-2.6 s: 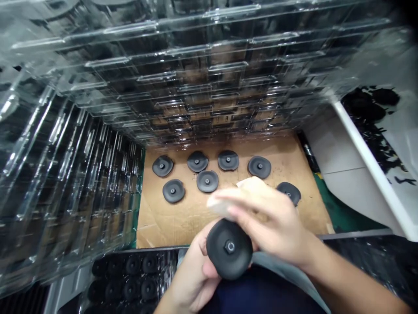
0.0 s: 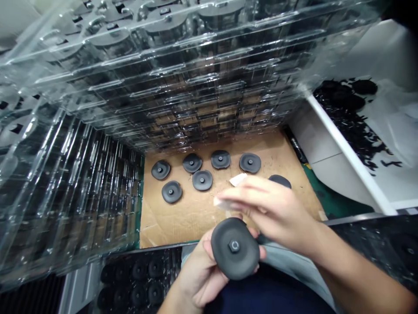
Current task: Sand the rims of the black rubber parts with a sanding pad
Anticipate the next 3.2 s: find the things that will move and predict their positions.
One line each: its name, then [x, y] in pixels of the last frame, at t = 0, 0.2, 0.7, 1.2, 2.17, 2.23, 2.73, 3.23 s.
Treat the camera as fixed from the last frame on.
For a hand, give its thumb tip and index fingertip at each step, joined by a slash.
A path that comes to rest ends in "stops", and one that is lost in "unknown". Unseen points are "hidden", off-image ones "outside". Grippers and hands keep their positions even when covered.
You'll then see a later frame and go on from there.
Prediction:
black rubber disc with metal center: [234, 248] [228, 250] [224, 251] [214, 247] [203, 235] [203, 226] [210, 239] [213, 248]
white sanding pad: [224, 203] [241, 206] [250, 208] [236, 217] [194, 244] [184, 239] [228, 237] hidden
left hand: [224, 242]/[242, 226] [218, 245]/[238, 221] [207, 252]/[232, 221] [206, 247]/[211, 208] [193, 240]/[201, 208] [197, 240]/[200, 210] [202, 253]/[207, 214] [204, 247]/[221, 224]
right hand: [237, 207]/[219, 208] [244, 203]/[233, 198] [251, 212]/[239, 204] [220, 233]/[197, 233] [218, 240]/[200, 229] [203, 256]/[183, 251] [233, 233]/[217, 234] [215, 227]/[195, 235]

